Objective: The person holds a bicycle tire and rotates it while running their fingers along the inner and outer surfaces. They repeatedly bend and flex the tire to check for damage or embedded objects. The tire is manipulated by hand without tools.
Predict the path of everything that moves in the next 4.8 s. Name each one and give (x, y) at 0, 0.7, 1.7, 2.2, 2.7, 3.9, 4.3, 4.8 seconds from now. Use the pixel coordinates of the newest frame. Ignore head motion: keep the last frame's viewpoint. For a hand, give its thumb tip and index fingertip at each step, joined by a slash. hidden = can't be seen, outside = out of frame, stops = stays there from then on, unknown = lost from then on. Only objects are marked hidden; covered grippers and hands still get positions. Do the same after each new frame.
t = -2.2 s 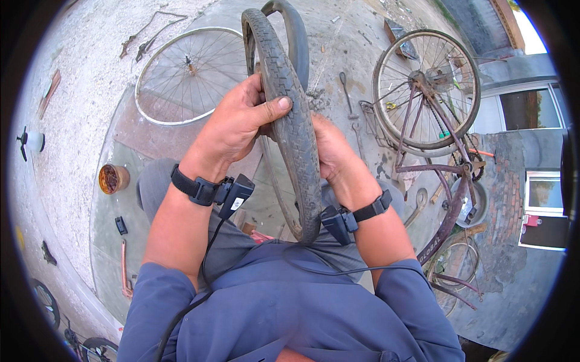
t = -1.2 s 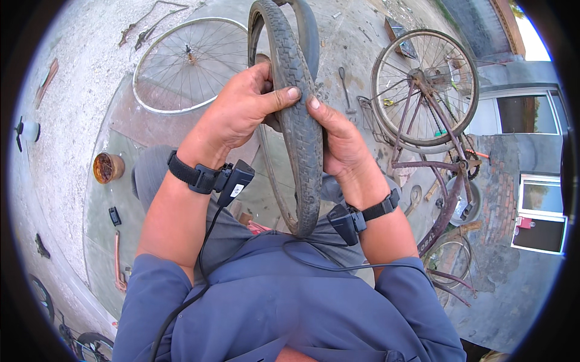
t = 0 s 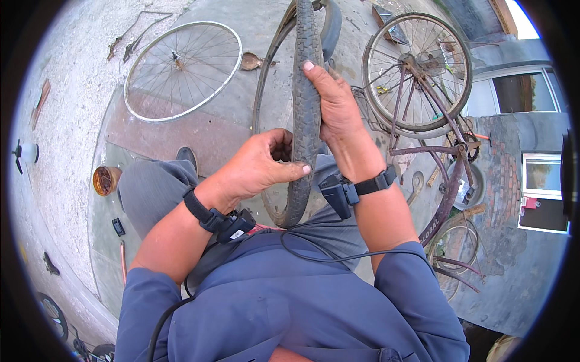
worn black bicycle tire: (305, 109) (306, 108) (320, 107) (313, 102) (322, 94) (335, 119) (334, 125) (349, 84)
gray rubber inner tube: (332, 29) (346, 30) (334, 19) (320, 20) (314, 13) hidden hidden hidden
left hand: (310, 169)/(304, 151) (310, 177)/(301, 145) (315, 192)/(304, 164) (318, 189)/(307, 171) (323, 200)/(308, 180) (305, 187)/(301, 174) (285, 150)/(283, 144) (278, 117)/(277, 117)
right hand: (308, 63)/(300, 68) (316, 52)/(306, 58) (324, 48)/(317, 68) (305, 113)/(303, 108) (306, 102)/(312, 104) (315, 91)/(319, 95) (317, 99)/(319, 102) (335, 89)/(338, 92)

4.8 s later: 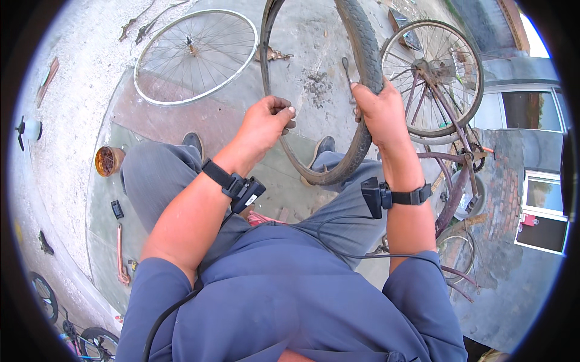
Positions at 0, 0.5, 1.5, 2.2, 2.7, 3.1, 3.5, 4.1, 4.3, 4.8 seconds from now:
worn black bicycle tire: (368, 81) (323, 81) (331, 93) (343, 101) (346, 101) (339, 103) (337, 102) (342, 96) (335, 98) (328, 97)
gray rubber inner tube: hidden (351, 25) (357, 47) (361, 56) (360, 53) (354, 54) (349, 54) (358, 43) (354, 43) (352, 44)
left hand: (293, 109)/(292, 109) (320, 96)/(316, 89) (335, 163)/(330, 132) (345, 178)/(334, 147) (337, 170)/(330, 148) (324, 151)/(326, 147) (325, 155)/(319, 152) (334, 163)/(325, 154) (330, 156)/(322, 147) (318, 151)/(312, 145)
right hand: (354, 85)/(356, 89) (287, 163)/(293, 154) (346, 100)/(338, 101) (331, 135)/(344, 126) (331, 138)/(346, 117) (339, 122)/(333, 117) (341, 115)/(330, 114) (350, 101)/(332, 108) (347, 92)/(328, 102) (344, 104)/(325, 102)

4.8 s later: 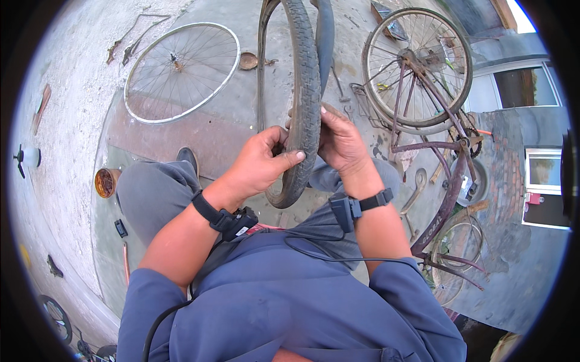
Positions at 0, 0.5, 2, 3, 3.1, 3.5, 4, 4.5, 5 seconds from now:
worn black bicycle tire: (306, 100) (299, 98) (304, 103) (312, 98) (314, 98) (308, 99) (311, 98) (314, 76) (312, 65)
gray rubber inner tube: (324, 43) (313, 32) (329, 42) (347, 42) (348, 41) (340, 41) (344, 36) (368, 58) (375, 82)
left hand: (302, 155)/(295, 149) (299, 156)/(296, 150) (294, 158)/(282, 153) (291, 174)/(277, 154) (291, 177)/(278, 157) (294, 178)/(286, 159) (298, 178)/(293, 152) (272, 135)/(275, 93) (258, 94)/(260, 65)
right hand: (323, 105)/(304, 105) (291, 106)/(289, 105) (297, 125)/(292, 117) (302, 106)/(301, 101) (301, 105)/(301, 100) (293, 108)/(295, 102) (296, 100)/(300, 96) (299, 71)/(296, 74) (319, 57)/(297, 59)

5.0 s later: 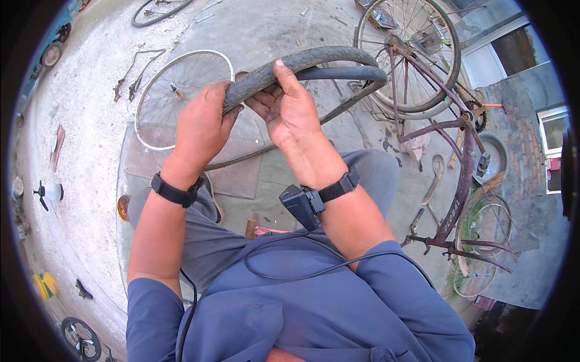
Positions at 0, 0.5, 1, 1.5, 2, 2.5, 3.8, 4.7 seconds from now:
worn black bicycle tire: (276, 72) (281, 91) (279, 118) (280, 115) (264, 103) (251, 110) (312, 98) (297, 103)
gray rubber inner tube: (340, 73) (328, 43) (295, 62) (282, 52) (263, 50) (250, 59) (268, 73) (255, 57)
left hand: (237, 109)/(231, 84) (264, 157)/(256, 135) (274, 94)/(286, 92) (267, 93)/(275, 87) (232, 69)/(266, 70) (229, 57)/(262, 60) (263, 95)/(285, 97) (292, 104)/(300, 104)
right hand: (278, 64)/(261, 71) (276, 91)/(274, 97) (273, 145)/(278, 145) (278, 144)/(286, 145) (273, 154)/(288, 147) (265, 172)/(276, 160) (305, 140)/(306, 140) (301, 157)/(303, 152)

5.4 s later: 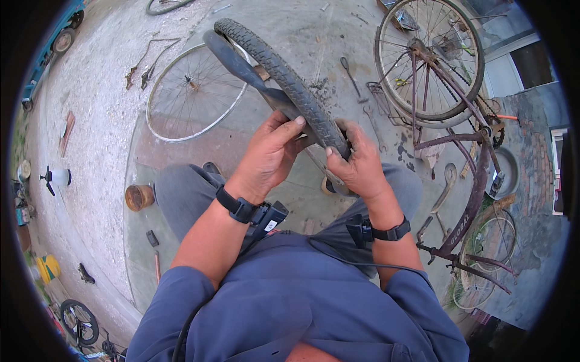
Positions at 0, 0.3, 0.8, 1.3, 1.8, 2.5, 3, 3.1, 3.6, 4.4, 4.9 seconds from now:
worn black bicycle tire: (299, 95) (299, 91) (298, 97) (301, 93) (304, 92) (304, 96) (305, 103) (301, 106) (295, 105) (289, 116) (283, 105)
gray rubber inner tube: (243, 71) (238, 71) (229, 96) (240, 79) (247, 73) (244, 71) (253, 64) (250, 66) (253, 62) (258, 58) (267, 52)
left hand: (299, 117)/(309, 109) (294, 108)/(312, 102) (309, 125)/(328, 119) (299, 110)/(317, 113) (309, 106)/(325, 111) (296, 109)/(310, 106) (296, 122)/(300, 119) (290, 119)/(295, 115) (287, 117)/(293, 125) (281, 116)/(288, 121) (276, 111)/(272, 121)
right hand: (325, 149)/(335, 126) (319, 139)/(334, 103) (334, 149)/(340, 115) (334, 153)/(340, 118) (333, 157)/(345, 120) (327, 152)/(329, 135) (322, 114)/(304, 129) (317, 114)/(302, 127) (304, 105)/(289, 119) (277, 81)/(272, 90) (279, 74)/(270, 79)

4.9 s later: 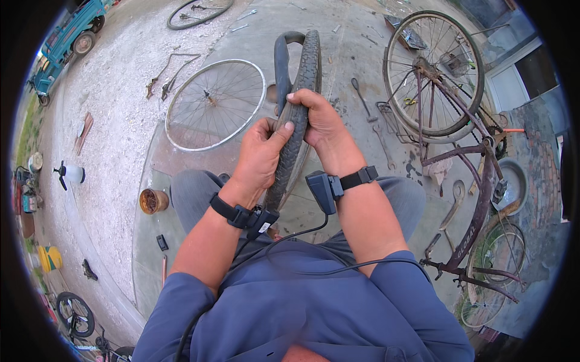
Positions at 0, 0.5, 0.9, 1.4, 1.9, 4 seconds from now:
worn black bicycle tire: (295, 118) (298, 123) (311, 119) (317, 128) (313, 127) (323, 127)
gray rubber inner tube: (282, 71) (291, 64) (307, 70) (338, 75) (334, 74) (341, 94)
left hand: (289, 122)/(286, 131) (285, 120)/(294, 131) (299, 119)/(305, 134) (298, 136)/(293, 150) (284, 148)/(275, 159) (293, 148)/(262, 148)
right hand: (292, 90)/(285, 95) (297, 71)/(291, 79) (336, 68)/(313, 64) (372, 64)/(336, 64) (355, 70)/(330, 72) (356, 107)/(323, 99)

